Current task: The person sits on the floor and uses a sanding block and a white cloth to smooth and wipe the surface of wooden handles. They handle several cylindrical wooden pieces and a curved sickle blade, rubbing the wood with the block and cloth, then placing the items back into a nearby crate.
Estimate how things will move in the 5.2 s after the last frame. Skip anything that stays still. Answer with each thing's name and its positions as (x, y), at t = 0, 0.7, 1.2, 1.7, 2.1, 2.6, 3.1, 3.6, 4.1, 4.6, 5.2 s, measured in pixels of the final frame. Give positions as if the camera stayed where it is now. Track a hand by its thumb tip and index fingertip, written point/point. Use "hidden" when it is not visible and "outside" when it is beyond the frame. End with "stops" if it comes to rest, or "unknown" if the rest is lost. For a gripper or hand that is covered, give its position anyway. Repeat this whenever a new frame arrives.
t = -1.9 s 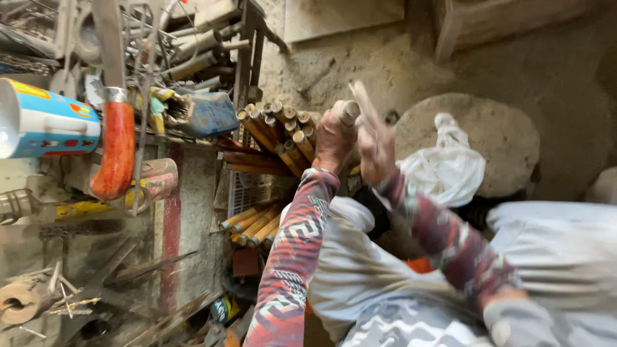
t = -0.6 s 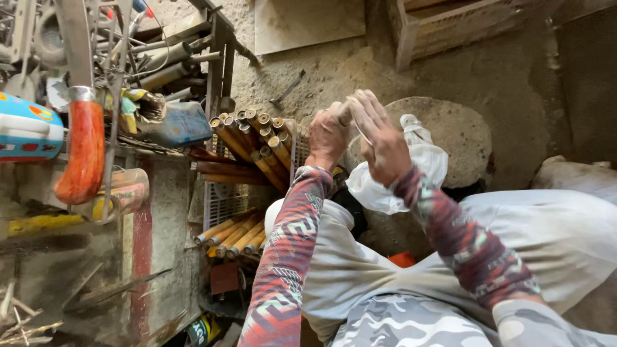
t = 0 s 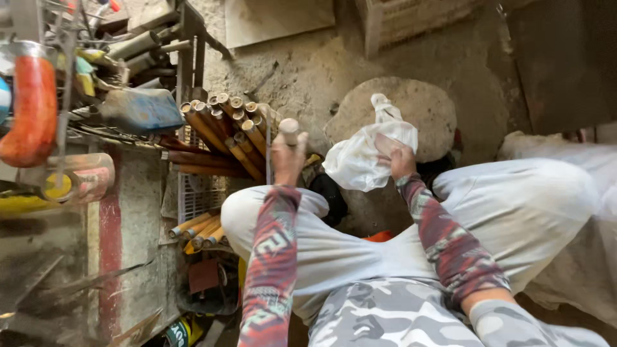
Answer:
sickle with wooden handle: (288, 130) (379, 136) (384, 150) (376, 132) (368, 139) (372, 125) (373, 131) (367, 131) (383, 138) (373, 139) (383, 129)
folded sandpaper block: (386, 146) (426, 124) (387, 136) (384, 121) hidden hidden hidden hidden hidden hidden hidden
left hand: (307, 136)/(299, 137) (370, 172)/(381, 167) (346, 164)/(347, 152) (350, 187)/(344, 184) (334, 172)/(333, 168) (336, 171)/(336, 166) (339, 174)/(339, 171) (338, 173)/(339, 172) (340, 172)/(341, 168) (344, 181)/(343, 177) (342, 176)/(342, 176)
right hand: (393, 150)/(383, 145) (430, 140)/(425, 119) (387, 152)/(379, 132) (384, 138)/(379, 118) (374, 149)/(364, 123) (354, 163)/(347, 143) (352, 167)/(346, 150) (355, 169)/(351, 150) (361, 158)/(357, 140) (370, 162)/(367, 137) (360, 167)/(355, 147)

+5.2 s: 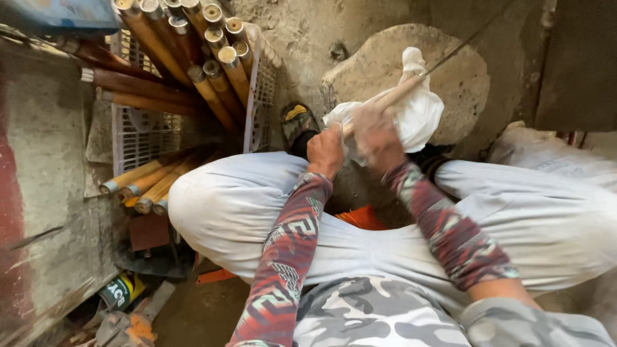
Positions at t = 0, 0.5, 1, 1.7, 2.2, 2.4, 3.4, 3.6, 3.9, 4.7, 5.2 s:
sickle with wooden handle: (404, 89) (395, 96) (409, 100) (399, 95) (402, 88) (399, 94) (380, 101) (396, 87) (386, 95) (396, 81) (397, 67)
left hand: (338, 139)/(337, 138) (337, 140)/(338, 137) (339, 141)/(340, 134) (334, 140)/(334, 131) (337, 145)/(339, 134) (339, 142)/(339, 131) (335, 140)/(336, 132) (335, 143)/(338, 131) (335, 142)/(337, 126) (335, 142)/(332, 135) (339, 150)/(338, 143)
right hand: (368, 137)/(368, 109) (388, 119)/(393, 90) (377, 124)/(382, 90) (360, 139)/(358, 110) (363, 131)/(368, 99) (367, 128)/(368, 96) (370, 120)/(372, 92) (361, 135)/(359, 117) (393, 109)/(401, 70) (361, 133)/(356, 98) (375, 122)/(378, 85)

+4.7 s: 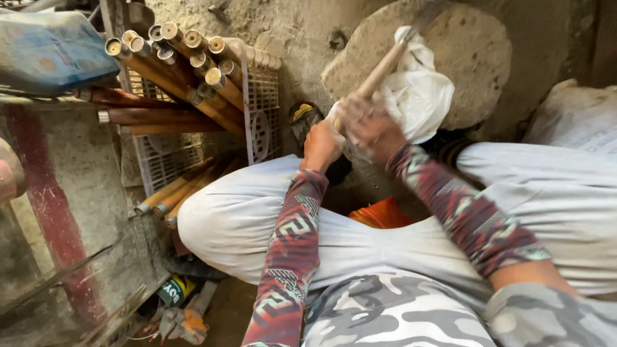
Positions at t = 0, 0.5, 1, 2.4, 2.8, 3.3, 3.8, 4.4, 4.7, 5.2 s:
sickle with wooden handle: (390, 62) (389, 46) (386, 57) (382, 68) (383, 65) (386, 55) (374, 66) (384, 65) (392, 56) (366, 85)
left hand: (337, 138)/(335, 130) (344, 145)/(343, 137) (348, 145)/(347, 136) (334, 138)/(328, 132) (336, 132)/(336, 129) (336, 135)/(334, 128) (340, 139)/(333, 127) (338, 141)/(332, 133) (341, 141)/(336, 129) (338, 142)/(336, 138)
right hand: (358, 126)/(345, 92) (371, 111)/(366, 73) (362, 118)/(354, 89) (367, 107)/(363, 73) (369, 107)/(366, 73) (374, 111)/(374, 79) (369, 95)/(373, 58) (366, 111)/(363, 75) (368, 103)/(366, 67) (365, 113)/(365, 85)

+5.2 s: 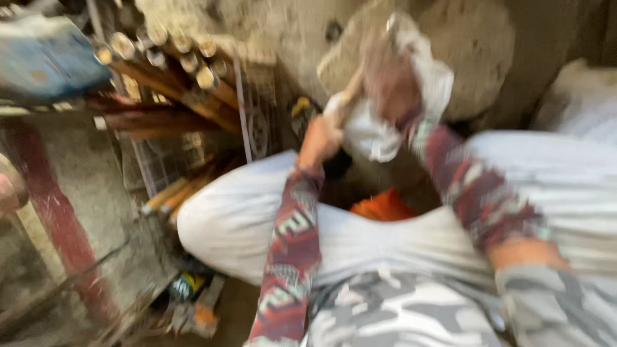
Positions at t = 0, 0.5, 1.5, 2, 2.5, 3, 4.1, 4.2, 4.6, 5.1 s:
sickle with wooden handle: (362, 76) (356, 69) (363, 66) (370, 73) (364, 68) (370, 82) (386, 45) (388, 51) (387, 52) (366, 64)
left hand: (335, 136)/(333, 132) (331, 125)/(331, 123) (329, 132)/(330, 119) (330, 125)/(326, 119) (329, 128)/(327, 122) (335, 133)/(333, 125) (339, 127)/(335, 111) (340, 126)/(338, 109) (343, 130)/(339, 114) (338, 126)/(332, 114)
right hand: (361, 106)/(359, 77) (368, 75)/(366, 27) (365, 96)/(361, 65) (382, 78)/(381, 35) (370, 93)/(366, 55) (371, 90)/(369, 54) (368, 102)/(361, 63) (360, 108)/(349, 70) (359, 119)/(345, 88) (373, 90)/(368, 52)

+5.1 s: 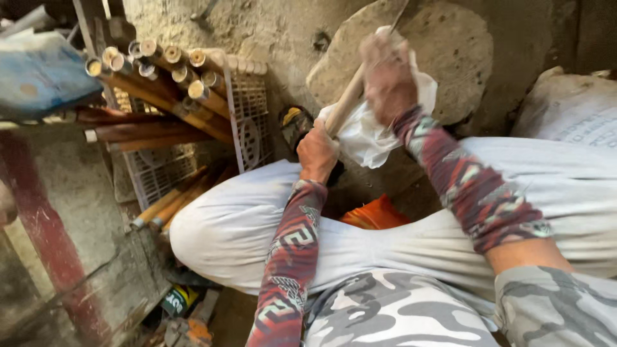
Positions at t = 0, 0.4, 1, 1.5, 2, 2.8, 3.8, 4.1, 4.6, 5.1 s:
sickle with wooden handle: (360, 79) (356, 82) (353, 89) (370, 65) (362, 65) (350, 89) (346, 92) (351, 69) (341, 95) (360, 80)
left hand: (333, 138)/(326, 126) (334, 145)/(330, 137) (328, 141)/(326, 133) (328, 134)/(329, 119) (334, 148)/(331, 148) (336, 155)/(333, 155) (331, 148)/(329, 126) (332, 146)/(334, 138) (334, 150)/(332, 149) (346, 164)/(343, 163)
right hand: (366, 103)/(361, 68) (361, 101)/(358, 62) (360, 105)/(354, 69) (353, 107)/(345, 81) (349, 118)/(342, 96) (350, 122)/(345, 103) (351, 124)/(342, 92) (344, 122)/(334, 93) (348, 99)/(340, 65) (393, 136)/(384, 109)

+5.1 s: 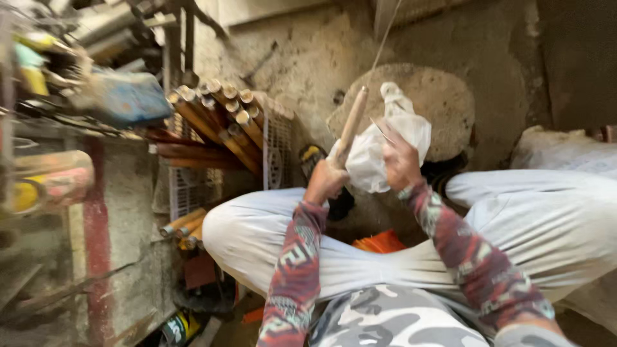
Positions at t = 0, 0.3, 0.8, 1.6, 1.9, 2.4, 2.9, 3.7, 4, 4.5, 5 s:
sickle with wooden handle: (359, 104) (387, 118) (399, 133) (323, 162) (323, 151) (317, 137) (318, 130) (311, 129) (304, 130) (316, 132) (308, 138)
folded sandpaper block: (384, 130) (371, 156) (382, 175) (363, 167) (415, 133) (366, 117) (374, 101) hidden hidden (367, 89) hidden
left hand: (347, 173)/(344, 173) (381, 196)/(375, 187) (384, 217)/(365, 213) (362, 169)/(356, 160) (341, 144)/(335, 137) (329, 121)/(327, 118) (330, 118)/(327, 116) (322, 112)/(322, 110) (308, 109)/(319, 116) (323, 116)/(324, 118) (312, 115)/(318, 123)
right hand: (384, 143)/(376, 123) (393, 149)/(376, 134) (391, 163)/(383, 150) (366, 187)/(356, 155) (407, 141)/(406, 120) (366, 131)/(365, 106) (362, 121)/(359, 102) (352, 126)/(347, 102) (356, 118)/(354, 95) (361, 115)/(356, 92) (352, 119)/(345, 97)

